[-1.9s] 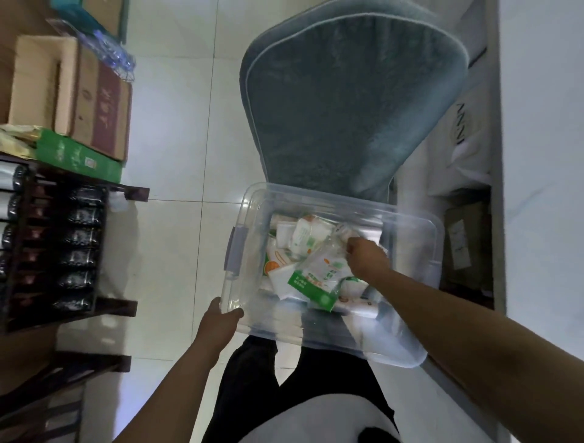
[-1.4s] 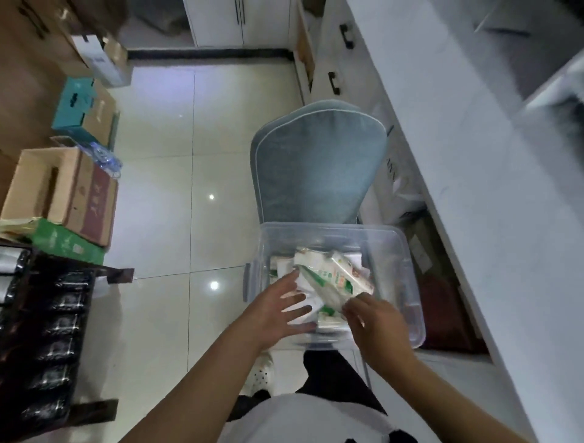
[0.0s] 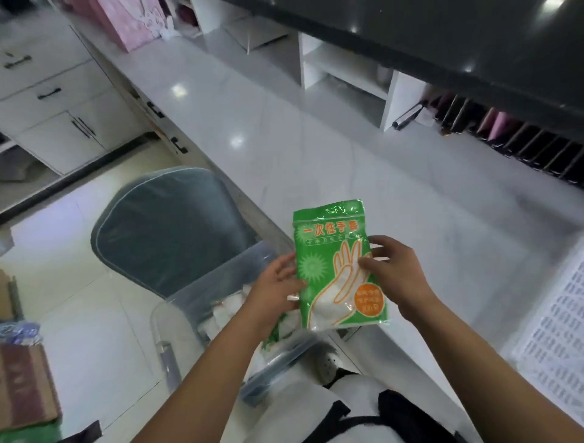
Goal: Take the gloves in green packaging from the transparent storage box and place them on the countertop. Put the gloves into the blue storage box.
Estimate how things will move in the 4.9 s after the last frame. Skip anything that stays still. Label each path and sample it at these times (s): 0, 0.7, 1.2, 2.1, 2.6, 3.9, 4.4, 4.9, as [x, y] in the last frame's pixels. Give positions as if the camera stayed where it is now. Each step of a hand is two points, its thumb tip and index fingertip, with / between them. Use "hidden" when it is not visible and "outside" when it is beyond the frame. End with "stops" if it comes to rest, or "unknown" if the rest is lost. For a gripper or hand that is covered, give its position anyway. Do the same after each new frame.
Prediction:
green glove packet: [338, 267] [374, 226] [374, 226] [374, 226] [374, 226] [374, 226] hidden hidden
green glove packet with price sticker: [237, 312] [237, 312] [237, 312] [250, 314] [202, 304] [332, 268] [371, 231] [375, 237]
left hand: [310, 283]/[304, 254] [327, 268]/[309, 236] [231, 353]/[211, 339] [224, 317]/[225, 315] [179, 327]/[178, 320] [297, 283]/[295, 265] [346, 249]/[347, 238] [349, 240]/[348, 231]
right hand: [364, 256]/[364, 237] [339, 252]/[349, 223] [265, 342]/[264, 319] [277, 346]/[289, 346] [223, 303]/[228, 310] [356, 265]/[351, 253] [392, 232]/[398, 223] [407, 241]/[404, 236]

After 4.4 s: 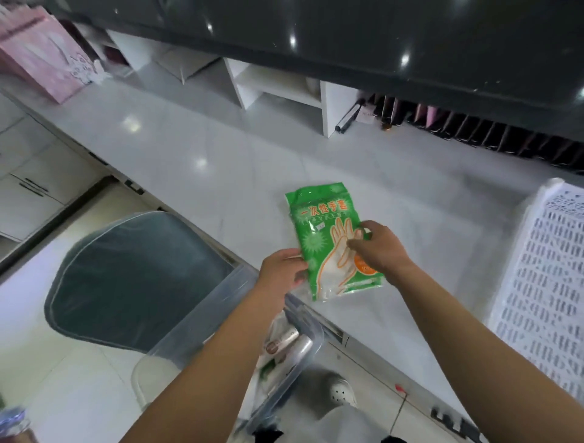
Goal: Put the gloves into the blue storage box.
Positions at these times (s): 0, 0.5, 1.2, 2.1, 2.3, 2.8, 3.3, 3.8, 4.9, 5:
green glove packet with price sticker: [332, 243] [337, 248] [326, 377] outside outside outside outside outside outside outside
left hand: [308, 269]/[307, 257] [309, 259]/[308, 249] [272, 442]/[282, 391] unknown
right hand: [349, 242]/[354, 230] [366, 247]/[363, 243] [367, 432]/[371, 422] unknown

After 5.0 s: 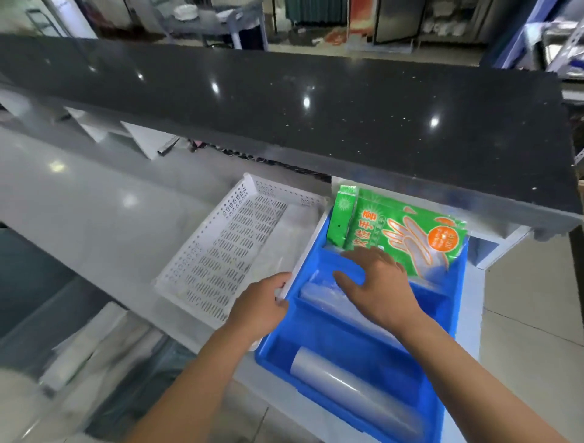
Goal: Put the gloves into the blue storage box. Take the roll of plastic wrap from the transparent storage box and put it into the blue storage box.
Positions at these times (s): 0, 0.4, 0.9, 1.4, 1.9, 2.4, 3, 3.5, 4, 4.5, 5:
plastic wrap roll: hidden hidden [116, 346] [116, 346] [109, 346] [126, 345] [83, 321] [83, 310] outside outside outside
plastic wrap roll: hidden hidden hidden [115, 369] [115, 369] [115, 369] [126, 360] [135, 352] outside outside outside
left hand: [286, 298]/[290, 270] [111, 396]/[110, 361] outside outside [45, 393]/[57, 388] [60, 394]/[75, 385] [105, 372]/[116, 358] [110, 371]/[118, 358] outside outside outside
right hand: [336, 273]/[341, 252] [148, 394]/[144, 369] outside [21, 366]/[41, 352] [97, 354]/[105, 342] [117, 349]/[116, 345] [72, 337]/[90, 320] [79, 325]/[94, 313] [2, 322]/[20, 305] outside outside

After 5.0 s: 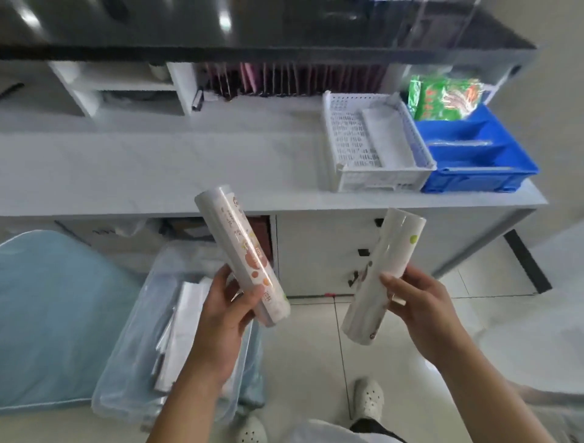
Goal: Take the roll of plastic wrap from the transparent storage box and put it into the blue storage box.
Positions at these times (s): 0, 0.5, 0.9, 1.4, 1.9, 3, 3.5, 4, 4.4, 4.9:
plastic wrap roll: [383, 276] outside outside [485, 140] [475, 152] [508, 134] stops
plastic wrap roll: [243, 256] [455, 237] [454, 146] [437, 113] [431, 117] [495, 117] [500, 154] [497, 152] stops
left hand: [261, 289]/[248, 258] [482, 259]/[452, 239] [471, 161]/[455, 151] [447, 117]/[442, 117] [443, 124]/[435, 115] [500, 130]/[495, 107] [489, 156]/[490, 141] [485, 160]/[485, 140] [488, 162]/[486, 142] [495, 157]/[486, 139]
right hand: [382, 278]/[373, 268] outside/[571, 254] [565, 166]/outside [491, 153]/[483, 136] [484, 163]/[471, 153] [542, 149]/[533, 144] [538, 150]/[537, 132] [531, 152]/[525, 139] [520, 165]/[510, 148] [519, 157]/[508, 146]

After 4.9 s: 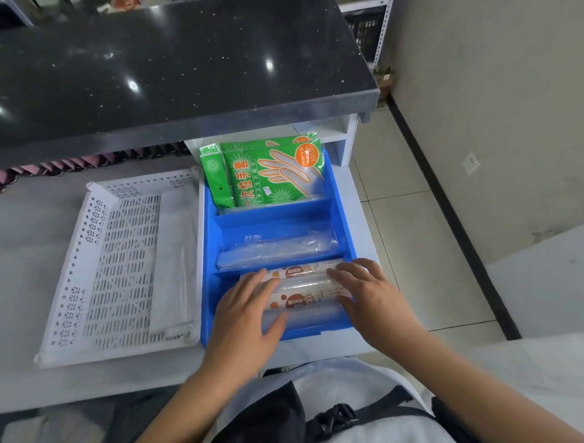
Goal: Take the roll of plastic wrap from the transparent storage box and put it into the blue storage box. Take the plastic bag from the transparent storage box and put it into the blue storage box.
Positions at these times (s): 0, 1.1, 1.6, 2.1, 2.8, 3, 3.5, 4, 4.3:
folded bundle of clear plastic bags: hidden hidden [79, 424] [79, 424] [79, 424] [79, 424] [79, 424] [79, 425] outside
left hand: [287, 312]/[280, 272] [237, 280]/[230, 273] outside outside outside outside outside outside outside
right hand: [338, 296]/[328, 270] [377, 299]/[369, 264] outside outside outside outside outside/[72, 424] [72, 438]/[82, 420] outside

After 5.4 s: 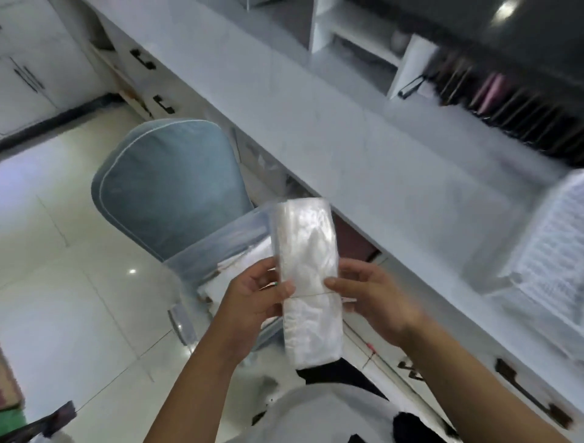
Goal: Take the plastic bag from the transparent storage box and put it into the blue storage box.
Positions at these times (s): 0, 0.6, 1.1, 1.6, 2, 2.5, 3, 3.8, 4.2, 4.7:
folded bundle of clear plastic bags: [308, 283] outside outside outside outside outside hidden hidden hidden hidden
left hand: [296, 284]/[294, 260] outside outside outside outside outside [349, 398]/[316, 350] [245, 324]/[225, 306] [237, 285]/[221, 279] [229, 295]/[223, 287]
right hand: [327, 283]/[318, 273] outside outside outside outside outside [473, 402]/[459, 336] [270, 282]/[268, 266] [239, 271]/[231, 251] [238, 265]/[238, 259]

